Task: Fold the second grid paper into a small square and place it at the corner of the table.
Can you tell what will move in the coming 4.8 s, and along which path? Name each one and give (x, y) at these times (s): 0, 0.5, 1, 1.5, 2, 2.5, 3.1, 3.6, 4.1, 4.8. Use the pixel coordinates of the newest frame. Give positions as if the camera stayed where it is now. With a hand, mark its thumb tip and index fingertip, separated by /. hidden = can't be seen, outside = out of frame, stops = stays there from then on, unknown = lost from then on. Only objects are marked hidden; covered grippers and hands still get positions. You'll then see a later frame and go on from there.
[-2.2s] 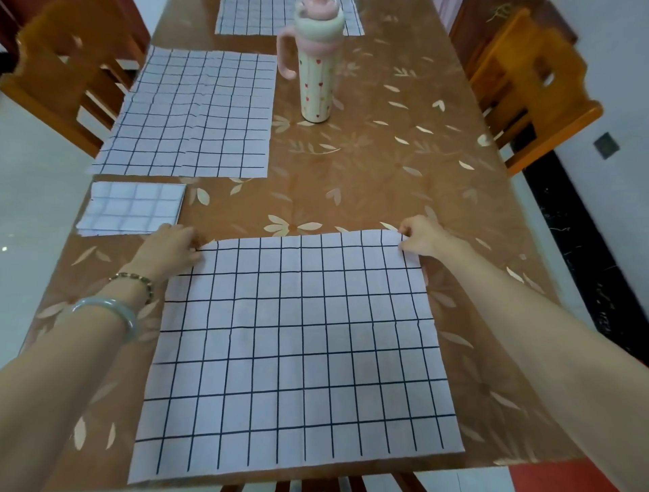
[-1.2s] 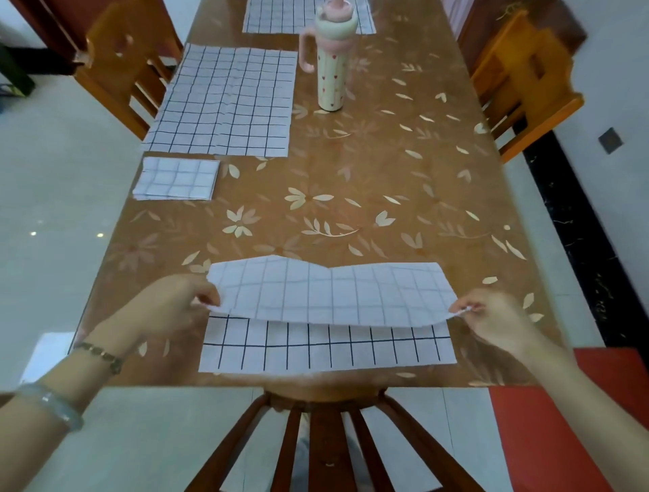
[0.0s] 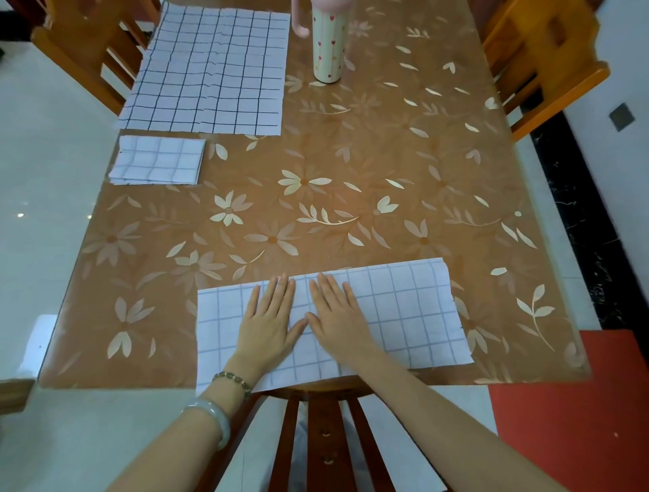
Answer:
white grid paper: (330, 323) (330, 323) (330, 323) (330, 323) (334, 324) (329, 307) (311, 305) (325, 303) (357, 303) (367, 309)
left hand: (303, 315)/(288, 286) (249, 309)/(222, 281) (310, 328)/(296, 300) (243, 303)/(222, 275) (230, 312)/(217, 313) (223, 288)/(215, 295) (198, 299)/(195, 282) (256, 283)/(265, 251) (400, 282)/(387, 243) (364, 285)/(349, 263)
right hand: (309, 306)/(317, 289) (408, 280)/(411, 255) (322, 318)/(320, 295) (407, 296)/(408, 272) (408, 295)/(407, 272) (380, 289)/(385, 261) (310, 322)/(314, 273) (292, 323)/(299, 270) (407, 281)/(404, 271) (413, 295)/(413, 297)

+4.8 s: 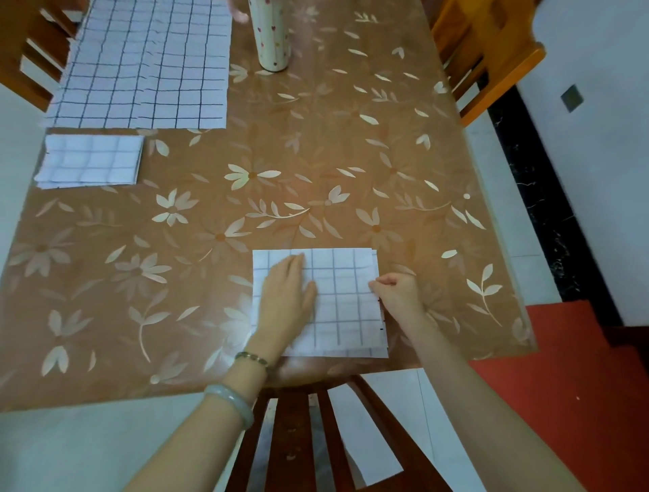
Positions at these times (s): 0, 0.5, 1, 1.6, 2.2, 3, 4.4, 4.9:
white grid paper: (318, 301) (321, 302) (321, 301) (321, 301) (321, 301) (276, 304) (300, 300) (305, 304)
left hand: (313, 277)/(299, 255) (294, 292)/(273, 259) (293, 293)/(274, 263) (306, 307)/(285, 271) (275, 300)/(263, 281) (226, 299)/(220, 305) (327, 321)/(319, 274) (299, 289)/(284, 260)
right hand: (366, 283)/(367, 285) (376, 287)/(380, 295) (288, 278)/(290, 265) (352, 272)/(364, 250) (352, 272)/(365, 250) (288, 298)/(285, 271) (334, 270)/(328, 278) (328, 283)/(334, 272)

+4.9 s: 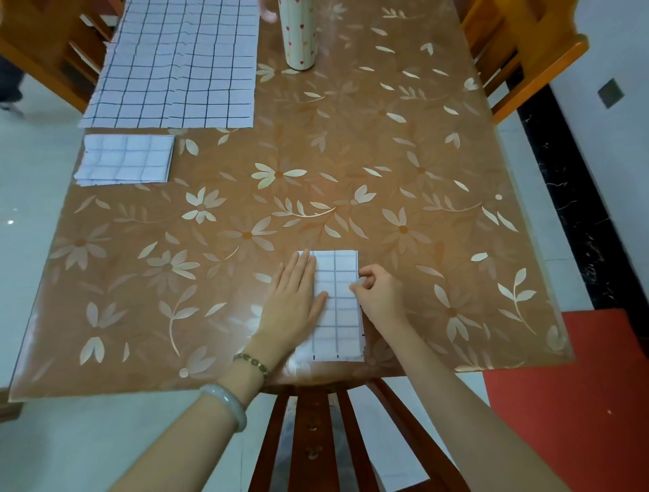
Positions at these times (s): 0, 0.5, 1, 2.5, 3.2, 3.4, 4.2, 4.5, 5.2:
white grid paper: (330, 304) (327, 304) (327, 304) (328, 302) (260, 286) (203, 297) outside outside outside
left hand: (325, 289)/(309, 260) (326, 295)/(307, 265) (313, 363)/(298, 319) (323, 268)/(312, 265) (219, 266)/(222, 257) (117, 317)/(127, 292) outside outside outside
right hand: (352, 284)/(358, 273) (333, 283)/(340, 261) (334, 285)/(345, 262) (350, 319)/(355, 282) (297, 312)/(297, 303) (245, 282)/(244, 281) outside outside outside

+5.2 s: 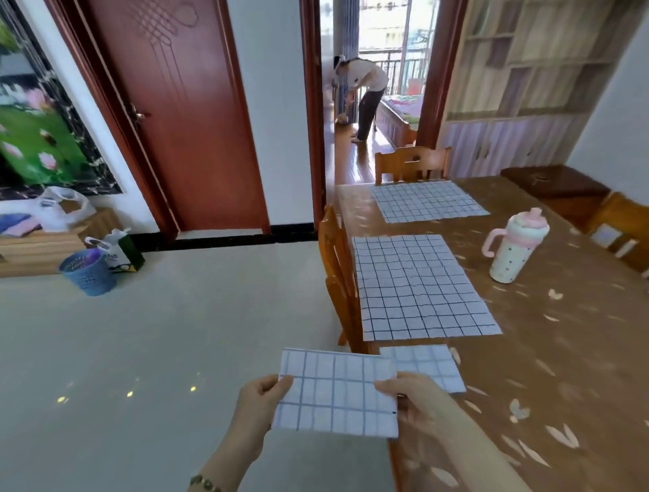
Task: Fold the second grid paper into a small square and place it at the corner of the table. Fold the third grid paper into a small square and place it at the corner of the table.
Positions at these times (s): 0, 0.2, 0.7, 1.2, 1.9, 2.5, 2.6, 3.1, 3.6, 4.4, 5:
white grid paper: (337, 393) (357, 367) (401, 375) (439, 430) (432, 423) (445, 436) stops
left hand: (291, 381)/(298, 388) (320, 346)/(323, 351) (364, 351)/(366, 353) (397, 430)/(388, 434) (402, 414)/(382, 420) (417, 459)/(424, 426) (416, 459)/(423, 427) (426, 387)/(432, 378) (342, 282)/(337, 243) (259, 214)/(261, 195) (319, 204)/(329, 185)
right hand: (376, 391)/(372, 384) (394, 370)/(392, 365) (440, 390)/(443, 382) (470, 421)/(479, 418) (474, 416)/(486, 411) (446, 438)/(475, 451) (446, 435)/(476, 448) (444, 401)/(471, 399) (356, 288)/(392, 255) (277, 224)/(304, 204) (328, 211)/(361, 202)

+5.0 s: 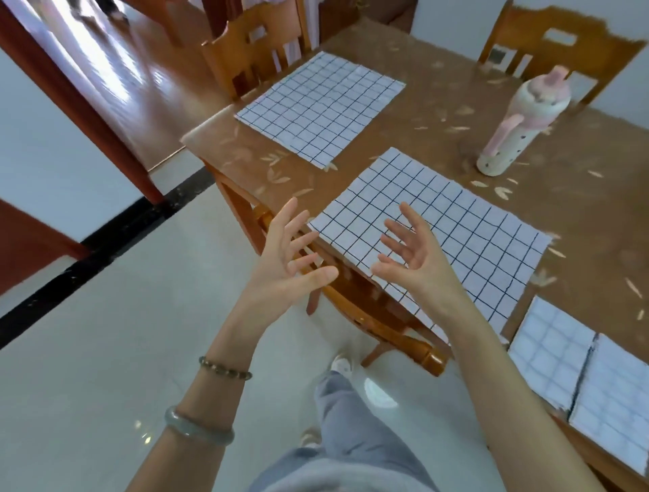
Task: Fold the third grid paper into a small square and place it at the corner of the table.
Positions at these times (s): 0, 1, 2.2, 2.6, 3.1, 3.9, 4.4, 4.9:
white grid paper: (434, 241) (434, 241) (419, 243) (423, 229) (420, 226) (412, 251) stops
left hand: (339, 267)/(302, 199) (412, 150)/(414, 121) (400, 161)/(396, 156) (405, 141)/(408, 131) (375, 141)/(376, 141) (336, 221)/(343, 213) (400, 229)/(408, 216) (391, 221)/(393, 202)
right hand: (364, 266)/(399, 201) (470, 188)/(511, 170) (532, 237)/(532, 233) (537, 223)/(540, 216) (543, 261)/(547, 256) (528, 326)/(501, 316) (407, 228)/(415, 219) (470, 266)/(487, 260)

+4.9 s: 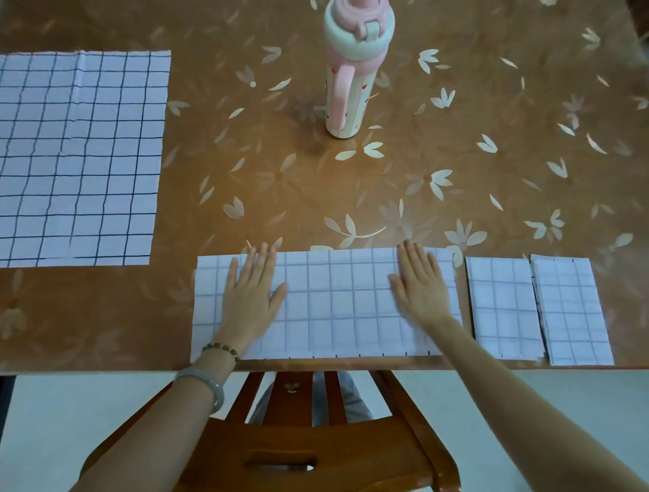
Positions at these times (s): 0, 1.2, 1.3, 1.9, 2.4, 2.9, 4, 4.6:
white grid paper: (328, 303) (328, 303) (328, 303) (325, 303) (274, 288) (281, 284) (344, 284) (342, 286)
left hand: (284, 280)/(269, 249) (240, 284)/(204, 255) (238, 287)/(201, 265) (220, 286)/(216, 280) (152, 266)/(151, 254) (180, 263)/(191, 233) (351, 259)/(336, 232) (326, 275)/(305, 241)
right hand: (394, 273)/(404, 247) (411, 278)/(422, 252) (389, 284)/(391, 259) (331, 309)/(330, 266) (280, 293)/(280, 253) (279, 307)/(279, 254) (398, 265)/(400, 281) (405, 281)/(405, 266)

